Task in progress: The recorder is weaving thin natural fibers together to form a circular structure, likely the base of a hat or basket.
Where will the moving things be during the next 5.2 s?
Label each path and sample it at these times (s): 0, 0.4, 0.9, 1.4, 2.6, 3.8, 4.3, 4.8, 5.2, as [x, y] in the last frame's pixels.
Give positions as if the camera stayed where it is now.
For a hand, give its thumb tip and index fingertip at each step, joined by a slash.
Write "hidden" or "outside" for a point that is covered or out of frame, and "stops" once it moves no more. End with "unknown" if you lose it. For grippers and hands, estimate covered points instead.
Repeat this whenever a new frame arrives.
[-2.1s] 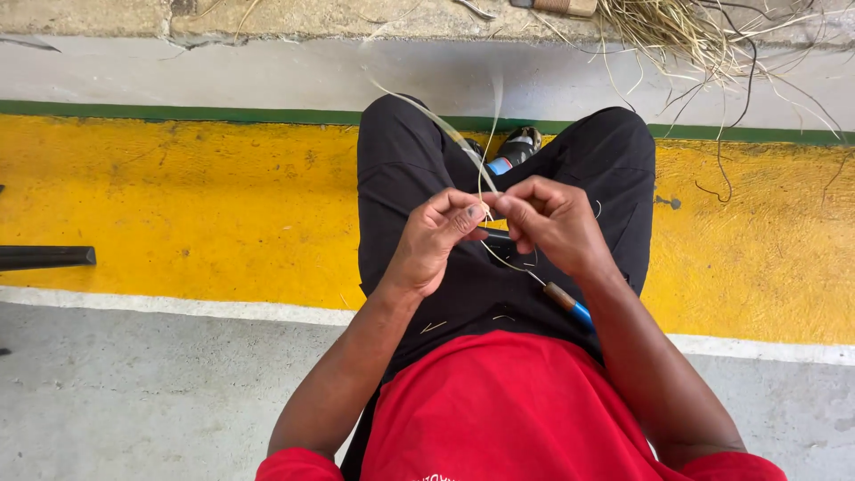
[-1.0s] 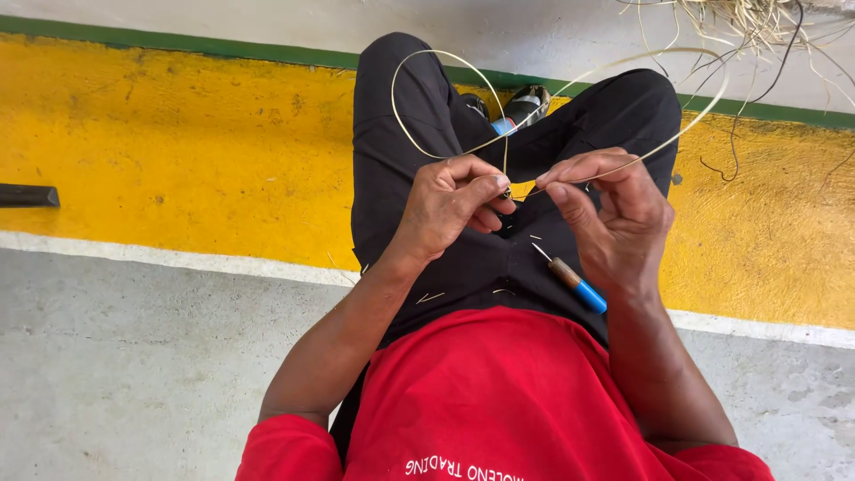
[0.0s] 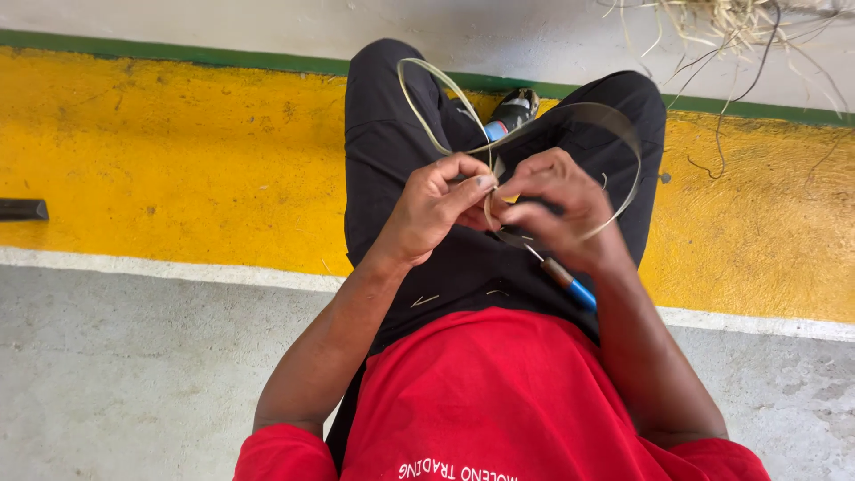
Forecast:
small woven fiber knot with long strand: [492, 191] [486, 201] [499, 197] [506, 212] [510, 218] [492, 184] [413, 166] [416, 150] [483, 197]
left hand: [487, 180]/[495, 184] [473, 185]/[486, 190] [481, 180]/[495, 188] [491, 200]/[509, 210] [497, 200]/[508, 207] [492, 188]/[484, 183] [412, 177]/[405, 174] [414, 153]/[412, 153] [478, 174]/[479, 183]
right hand: [511, 205]/[511, 187] [572, 154]/[563, 147] [535, 167]/[525, 194] [645, 84]/[649, 94] [505, 152]/[526, 175] [578, 92]/[565, 105] outside [800, 81]/[837, 41] [589, 197]/[600, 188]

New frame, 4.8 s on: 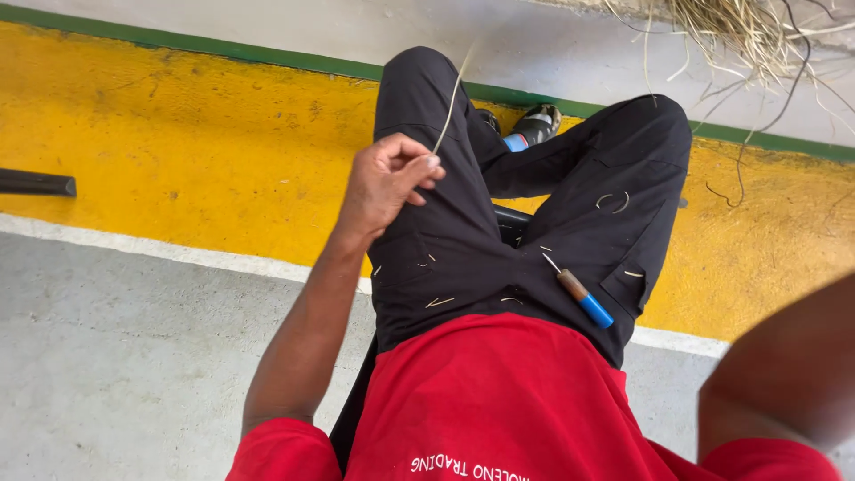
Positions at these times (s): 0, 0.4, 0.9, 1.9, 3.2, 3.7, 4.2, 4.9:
small woven fiber knot with long strand: [434, 156] [499, 207] [503, 212] [499, 212] [532, 233] [528, 238] [540, 246] [448, 175]
left hand: [433, 159]/[430, 159] [494, 185]/[494, 193] [502, 194]/[502, 201] [502, 199]/[501, 205] [522, 217]/[535, 227] [525, 221]/[536, 231] [533, 238]/[546, 244] [447, 177]/[442, 181]
right hand: [816, 121]/[853, 86] [606, 215]/[617, 207] [639, 204]/[654, 201] [524, 226]/[527, 218] [614, 113]/[593, 147] [549, 152]/[542, 185] [566, 114]/[584, 144] [798, 35]/[749, 59]

